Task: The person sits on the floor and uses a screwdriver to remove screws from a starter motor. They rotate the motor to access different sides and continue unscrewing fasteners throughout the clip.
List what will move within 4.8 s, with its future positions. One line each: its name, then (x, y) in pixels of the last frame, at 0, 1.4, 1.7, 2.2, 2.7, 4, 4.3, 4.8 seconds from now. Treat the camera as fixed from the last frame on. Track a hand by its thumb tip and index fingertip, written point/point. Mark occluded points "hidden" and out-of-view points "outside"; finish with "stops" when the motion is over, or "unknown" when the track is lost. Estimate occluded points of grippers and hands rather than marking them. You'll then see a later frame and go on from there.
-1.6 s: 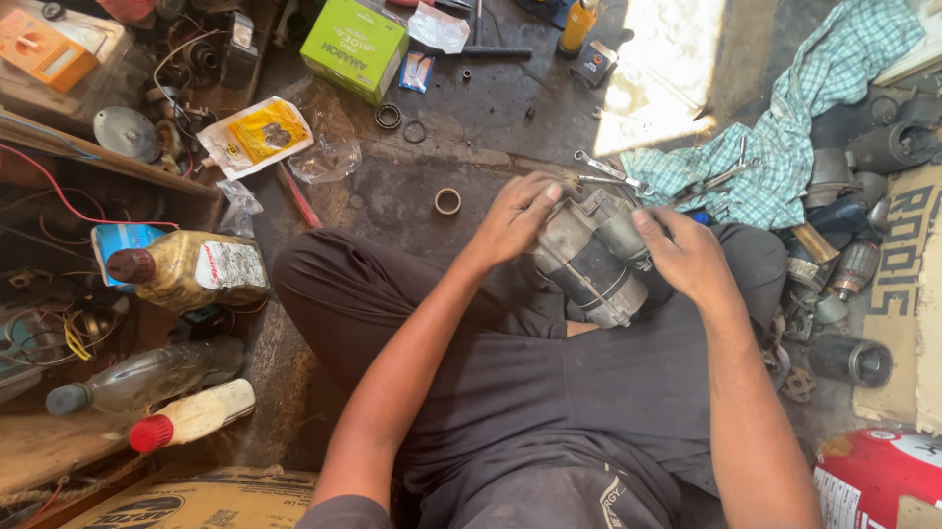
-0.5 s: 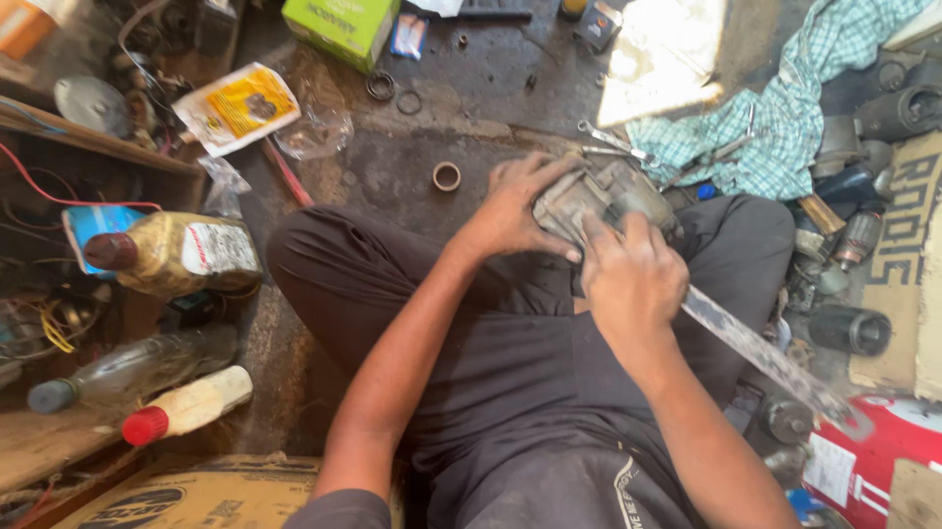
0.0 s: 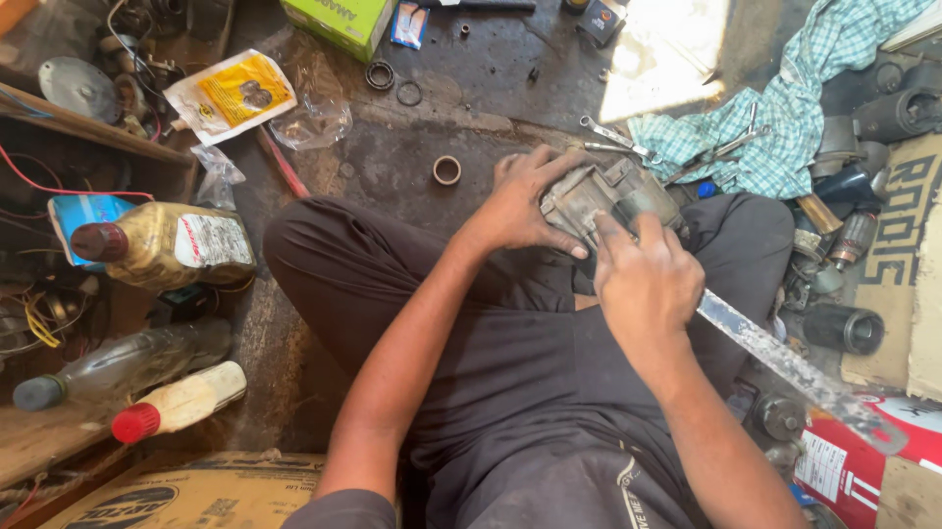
starter motor: (606, 203) (609, 186) (610, 183) (600, 178) (603, 190) (612, 185) stops
long flat metal blade with yellow tip: (743, 332) (721, 295) (714, 288) (717, 260) (765, 275) (737, 289) (733, 285) (715, 275)
right hand: (595, 237)/(592, 207) (589, 213)/(589, 190) (589, 207)/(589, 185) (601, 194)/(600, 175) (607, 198)/(610, 184) (586, 213)/(592, 197) (586, 219)/(582, 206) (582, 209)/(583, 199)

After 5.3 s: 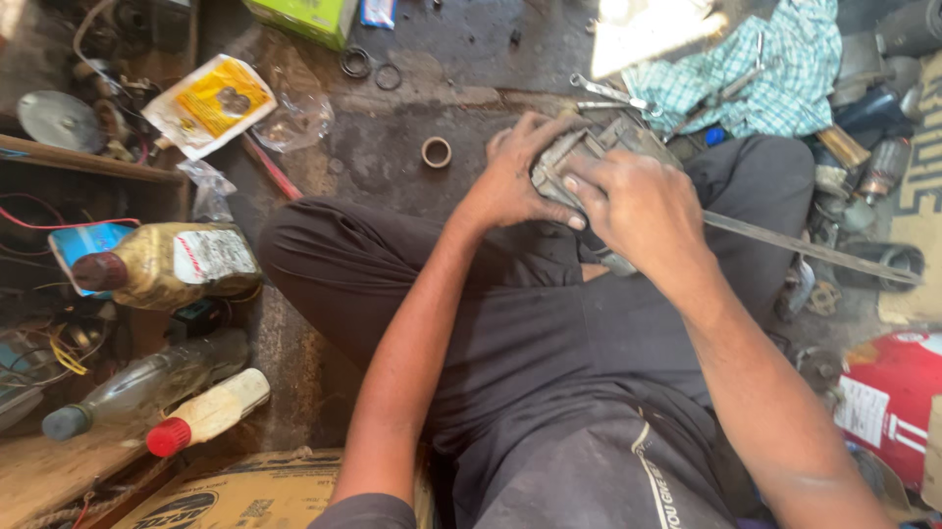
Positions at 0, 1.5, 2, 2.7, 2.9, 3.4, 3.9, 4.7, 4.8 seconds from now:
starter motor: (601, 150) (600, 158) (601, 157) (602, 168) (600, 158) (601, 165) (609, 168) (604, 168) (602, 165)
long flat metal blade with yellow tip: (743, 229) (756, 245) (759, 245) (755, 241) (722, 239) (736, 250) (694, 286) (699, 302) (691, 288)
left hand: (581, 235)/(580, 126) (578, 232)/(577, 126) (579, 233)/(577, 127) (580, 234)/(579, 127) (580, 233)/(578, 129) (579, 233)/(578, 128) (571, 218)/(579, 125) (578, 230)/(575, 128) (579, 233)/(577, 128)
right hand: (578, 187)/(574, 175) (582, 196)/(578, 185) (592, 203)/(590, 188) (588, 208)/(587, 192) (586, 199)/(583, 184) (576, 199)/(575, 186) (556, 218)/(553, 194) (577, 209)/(578, 187) (579, 209)/(581, 186)

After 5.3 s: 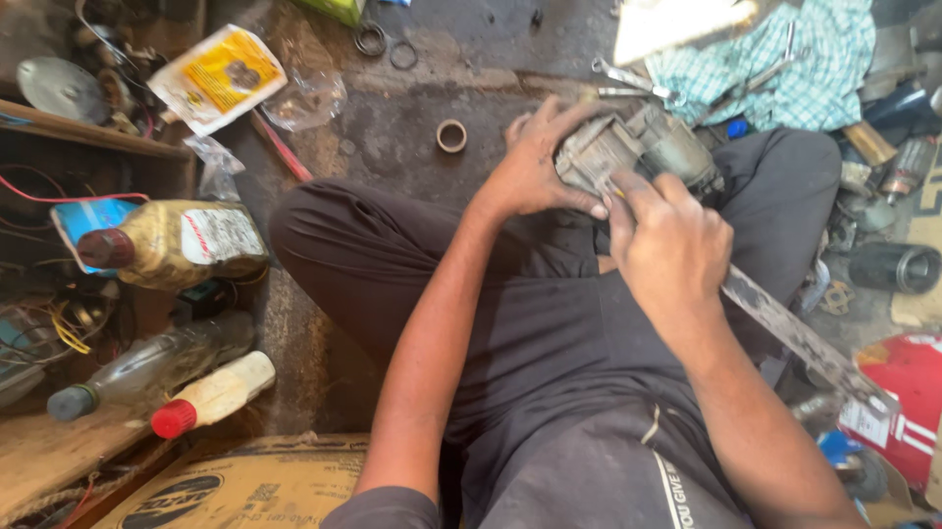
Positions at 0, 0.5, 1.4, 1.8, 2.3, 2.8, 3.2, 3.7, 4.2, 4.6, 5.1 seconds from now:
starter motor: (633, 156) (631, 154) (631, 161) (630, 151) (630, 161) (631, 160) (629, 146) (631, 143) (631, 147) (625, 139) (627, 137)
long flat metal blade with yellow tip: (745, 292) (746, 289) (764, 287) (743, 290) (760, 297) (772, 290) (756, 268) (760, 254) (751, 267) (705, 265) (714, 257)
right hand: (609, 196)/(613, 172) (604, 191)/(608, 169) (609, 193)/(607, 171) (613, 196)/(618, 174) (619, 203)/(623, 180) (621, 203)/(622, 187) (616, 191)/(616, 177) (613, 193)/(614, 174) (594, 184)/(597, 167) (577, 180)/(578, 162) (586, 176)/(582, 154)

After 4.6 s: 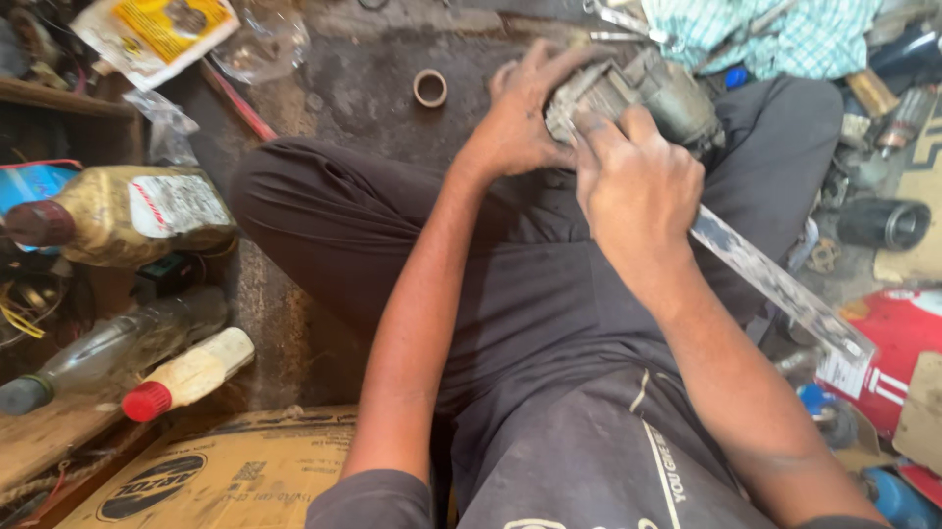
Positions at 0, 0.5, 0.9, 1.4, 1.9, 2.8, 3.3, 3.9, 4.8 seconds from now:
starter motor: (633, 100) (635, 98) (633, 106) (635, 108) (647, 141) (643, 113) (631, 108) stops
long flat metal blade with yellow tip: (721, 238) (731, 228) (730, 239) (722, 228) (735, 162) (785, 308) (754, 305) (752, 309) (746, 311)
left hand: (600, 169)/(605, 61) (602, 178)/(606, 63) (603, 177)/(605, 60) (600, 184)/(606, 66) (640, 199)/(562, 123) (611, 205)/(571, 116) (598, 196)/(564, 111) stops
right hand: (584, 146)/(585, 125) (592, 142)/(589, 116) (592, 140)/(589, 116) (593, 148)/(591, 120) (716, 165)/(738, 125) (625, 219)/(624, 191) (600, 210)/(599, 180) stops

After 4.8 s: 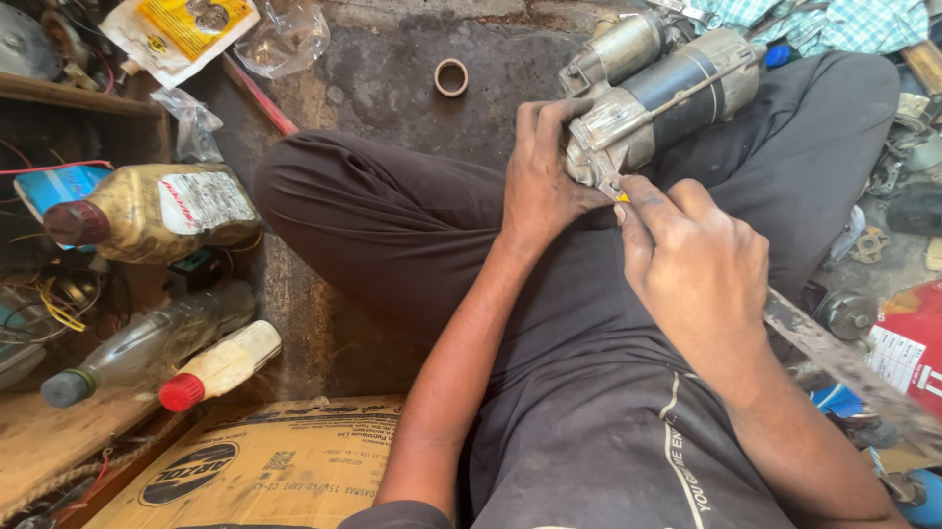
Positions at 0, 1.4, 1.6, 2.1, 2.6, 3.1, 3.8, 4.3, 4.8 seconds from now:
long flat metal blade with yellow tip: (784, 317) outside (870, 311) (888, 307) (929, 277) (838, 213) (803, 283) (810, 303) (783, 298)
left hand: (624, 185)/(581, 99) (632, 176)/(583, 100) (630, 174)/(579, 100) (628, 175)/(577, 99) (628, 187)/(580, 98) (616, 192)/(578, 96) (629, 187)/(576, 97) (641, 190)/(581, 123) (646, 197)/(580, 129)
right hand: (620, 208)/(622, 176) (902, 272)/(921, 284) (821, 308)/(858, 318) (850, 288)/(880, 301) (753, 202)/(773, 178) (643, 175)/(642, 144) (626, 178)/(641, 143) (640, 195)/(655, 186) (649, 198)/(655, 181)

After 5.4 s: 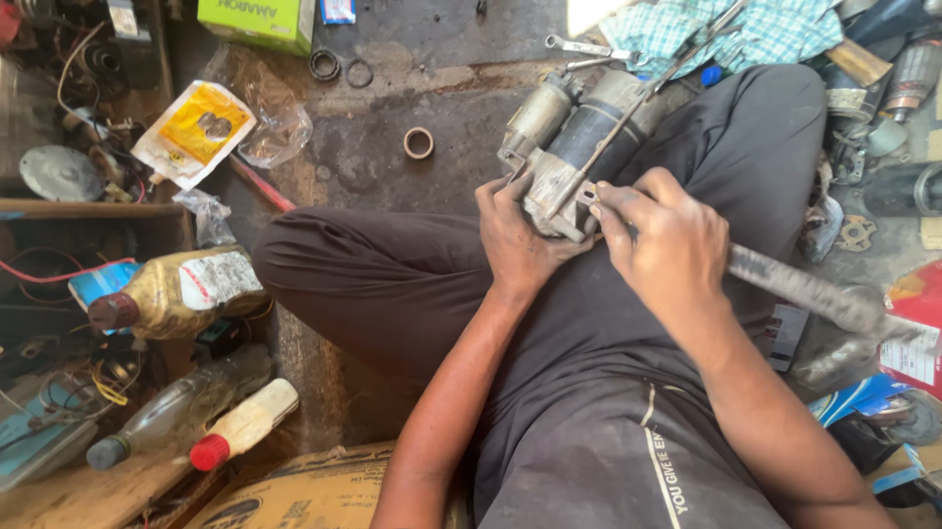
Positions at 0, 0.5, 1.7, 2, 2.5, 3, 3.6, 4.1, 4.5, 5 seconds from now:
long flat metal blade with yellow tip: (743, 264) (718, 282) (699, 220) (707, 215) (687, 205) (693, 190) (722, 196) (726, 176) (729, 163) (841, 146)
left hand: (596, 232)/(522, 174) (595, 223)/(522, 170) (590, 233)/(497, 161) (591, 233)/(502, 158) (593, 235)/(499, 156) (592, 233)/(492, 157) (589, 240)/(488, 148) (512, 223)/(515, 111) (541, 201)/(523, 116) (536, 203)/(511, 127)
right hand: (595, 214)/(599, 199) (597, 211)/(600, 189) (552, 210)/(545, 190) (550, 209)/(545, 189) (540, 201)/(541, 186) (549, 200)/(552, 189) (556, 203)/(562, 187) (667, 143)/(663, 128) (697, 159)/(690, 143) (664, 155)/(650, 143)

